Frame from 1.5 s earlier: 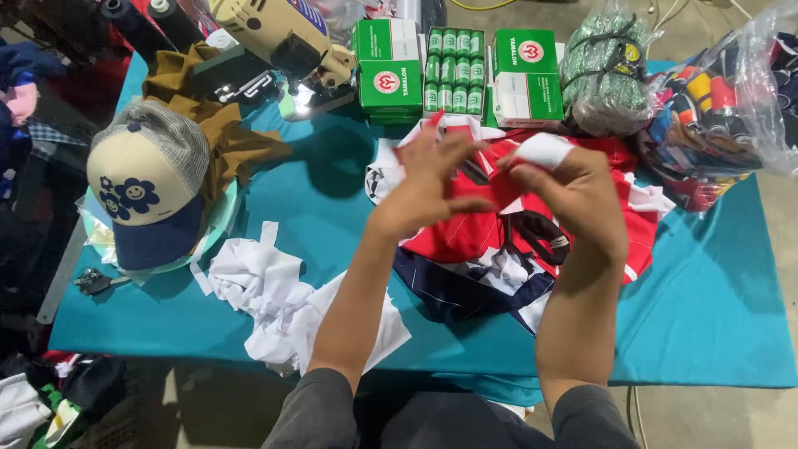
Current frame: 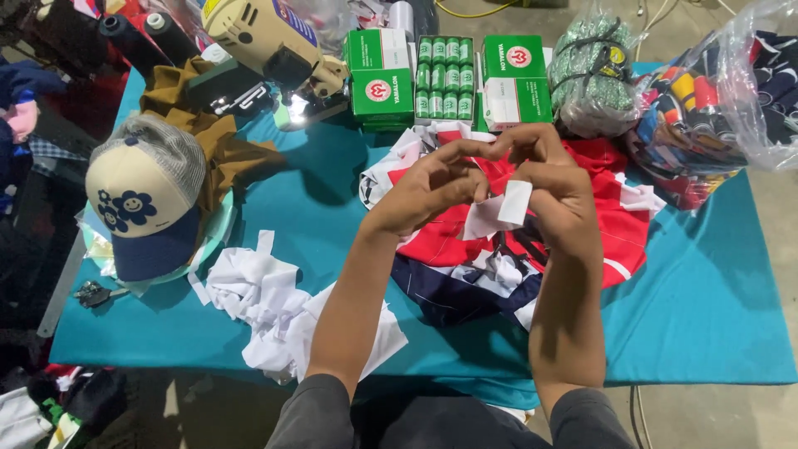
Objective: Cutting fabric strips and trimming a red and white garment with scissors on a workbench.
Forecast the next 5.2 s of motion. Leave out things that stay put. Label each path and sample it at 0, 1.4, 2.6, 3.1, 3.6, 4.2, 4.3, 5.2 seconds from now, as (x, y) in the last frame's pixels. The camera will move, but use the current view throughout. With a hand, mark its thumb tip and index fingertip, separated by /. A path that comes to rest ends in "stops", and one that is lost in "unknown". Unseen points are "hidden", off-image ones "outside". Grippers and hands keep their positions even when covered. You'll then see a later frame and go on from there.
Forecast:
red and white fabric strip: (501, 210) (495, 206) (471, 178) (466, 181) (471, 177) (466, 181) (464, 180) (469, 168)
left hand: (473, 188)/(497, 149) (497, 198)/(503, 186) (468, 151)/(474, 154) (468, 151)/(478, 153) (468, 155)/(479, 144) (457, 157)/(471, 148) (461, 158)/(473, 149) (458, 140)/(468, 127)
right hand: (523, 200)/(501, 204) (495, 179)/(510, 196) (481, 158)/(481, 152) (477, 156)/(482, 144) (476, 161)/(481, 146) (484, 158)/(482, 150) (473, 159)/(480, 144) (482, 144)/(486, 135)

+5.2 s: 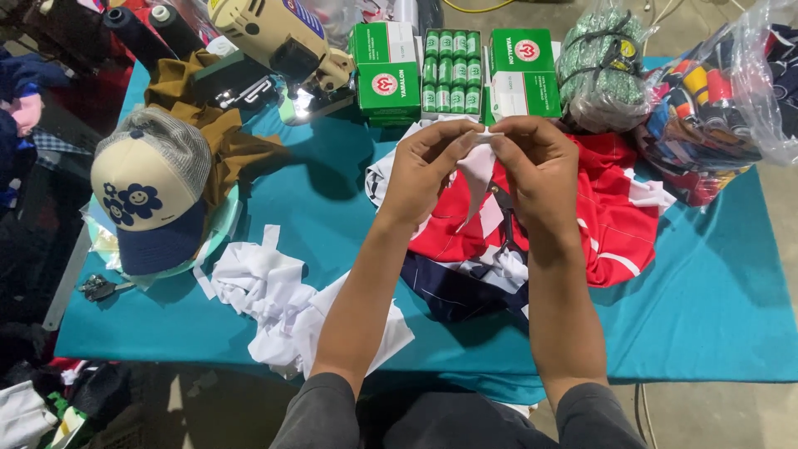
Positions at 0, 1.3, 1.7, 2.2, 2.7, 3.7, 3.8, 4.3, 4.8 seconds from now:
red and white fabric strip: (479, 162) (479, 183) (474, 181) (484, 178) (488, 175) (492, 165) (490, 166) (491, 167) (488, 158)
left hand: (468, 134)/(478, 121) (478, 163)/(486, 156) (474, 160)/(479, 155) (481, 159)/(485, 152) (480, 159)/(484, 149) (482, 154)/(491, 133) (481, 153)/(489, 131) (479, 153)/(488, 136) (474, 151)/(486, 136)
right hand: (493, 137)/(497, 128) (488, 164)/(487, 133) (486, 163)/(482, 151) (494, 159)/(494, 148) (493, 157)/(493, 140) (498, 148)/(502, 133) (501, 146)/(504, 130) (494, 143)/(497, 129) (496, 149)/(500, 123)

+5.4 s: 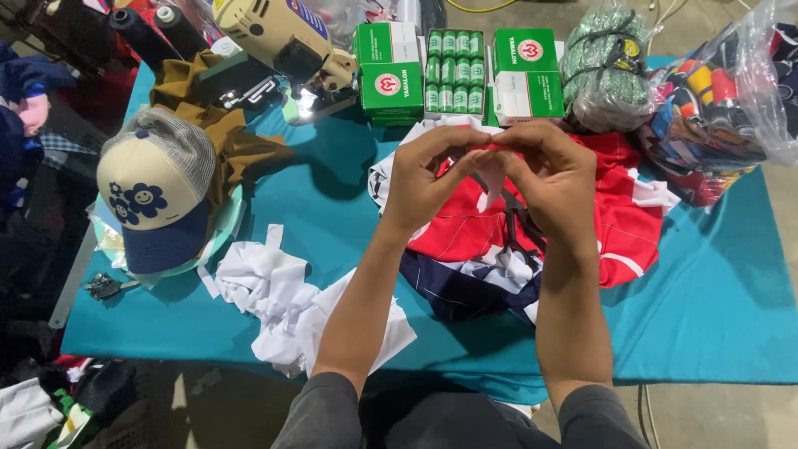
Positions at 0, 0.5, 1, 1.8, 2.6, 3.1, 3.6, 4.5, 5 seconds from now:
red and white fabric strip: (490, 167) (488, 166) (488, 169) (484, 173) (583, 138) (675, 204) (498, 159) (500, 155) (505, 156)
left hand: (478, 155)/(488, 138) (478, 160)/(487, 138) (476, 158)/(491, 148) (484, 164)/(488, 143) (492, 200)/(499, 178) (338, 83)/(347, 103) (496, 161)/(496, 136) (498, 150)/(503, 123) (496, 158)/(504, 118)
right hand: (495, 149)/(497, 135) (494, 156)/(500, 130) (491, 155)/(492, 138) (506, 168)/(509, 83) (663, 112)/(660, 106) outside (509, 151)/(512, 133) (514, 134)/(518, 118) (507, 140)/(510, 123)

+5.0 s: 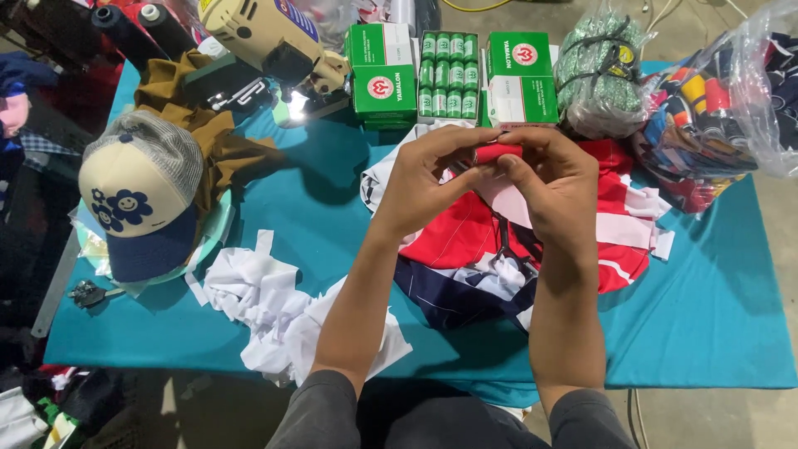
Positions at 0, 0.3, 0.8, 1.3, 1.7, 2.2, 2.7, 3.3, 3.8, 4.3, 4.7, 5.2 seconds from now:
red and white fabric strip: (499, 170) (493, 165) (492, 168) (491, 166) (497, 163) (503, 166) (500, 163) (498, 161) (498, 161) (497, 158) stops
right hand: (500, 154)/(504, 137) (498, 151)/(501, 122) (491, 153)/(500, 133) (499, 151)/(505, 133) (498, 153)/(501, 130) (510, 151)/(511, 129) (497, 157)/(510, 127) (507, 153)/(508, 130) (508, 156)/(514, 129) (505, 155)/(513, 118) (505, 155)/(517, 114) (508, 150)/(502, 126)

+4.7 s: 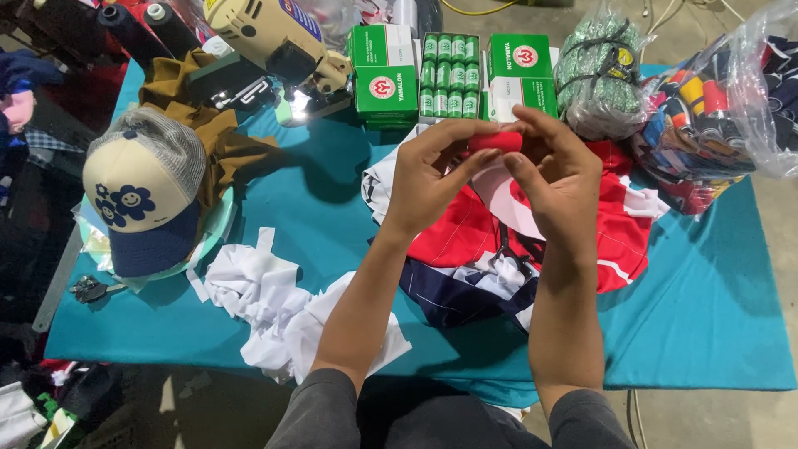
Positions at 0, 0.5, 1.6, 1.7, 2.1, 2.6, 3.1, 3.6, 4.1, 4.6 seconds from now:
red and white fabric strip: (495, 153) (497, 150) (493, 163) (494, 157) (535, 130) (629, 130) (517, 131) (507, 151) (469, 132) (374, 119)
left hand: (494, 156)/(496, 127) (487, 158)/(498, 131) (497, 162)/(502, 128) (505, 166)/(508, 131) (531, 186)/(520, 145) (480, 165)/(470, 158) (516, 152)/(472, 78) (508, 156)/(514, 129) (466, 130)/(460, 102) (356, 89)/(351, 80)
right hand: (506, 151)/(518, 111) (509, 147)/(503, 124) (526, 145)/(524, 103) (521, 138)/(505, 131) (559, 123)/(562, 116) (699, 111)/(716, 109) (526, 132)/(540, 108) (524, 172)/(544, 77) (471, 172)/(473, 180) (420, 199)/(461, 225)

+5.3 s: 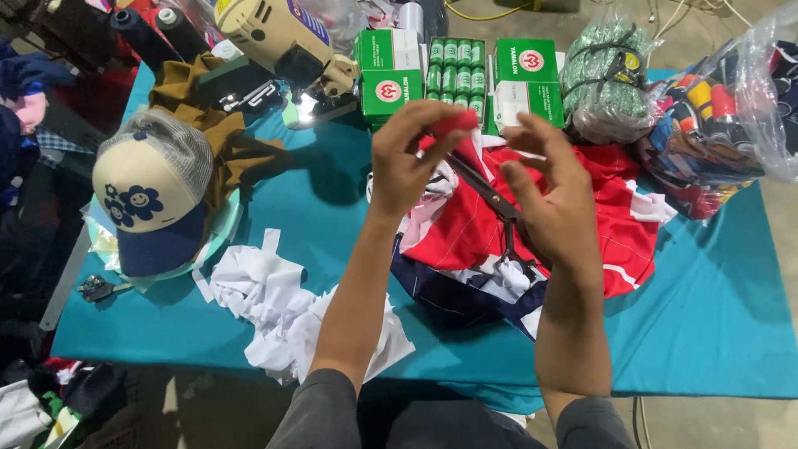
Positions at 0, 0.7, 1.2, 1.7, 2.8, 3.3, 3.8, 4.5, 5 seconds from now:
red and white fabric strip: (454, 127) (515, 149) (514, 148) (514, 146) (516, 161) (510, 158) (507, 155) (506, 143) (528, 138)
left hand: (472, 135)/(462, 110) (538, 193)/(504, 102) (519, 172)/(476, 91) (504, 167)/(484, 91) (513, 165)/(515, 130) (507, 165)/(510, 128) (500, 168)/(500, 126) (501, 158)/(500, 125) (525, 174)/(506, 100)
right hand: (502, 164)/(517, 115) (534, 144)/(536, 138) (529, 146)/(538, 132) (522, 151)/(535, 129) (511, 166)/(519, 133) (517, 162)/(528, 133) (520, 155)/(534, 129) (550, 149)/(570, 85) (544, 133)/(546, 127)

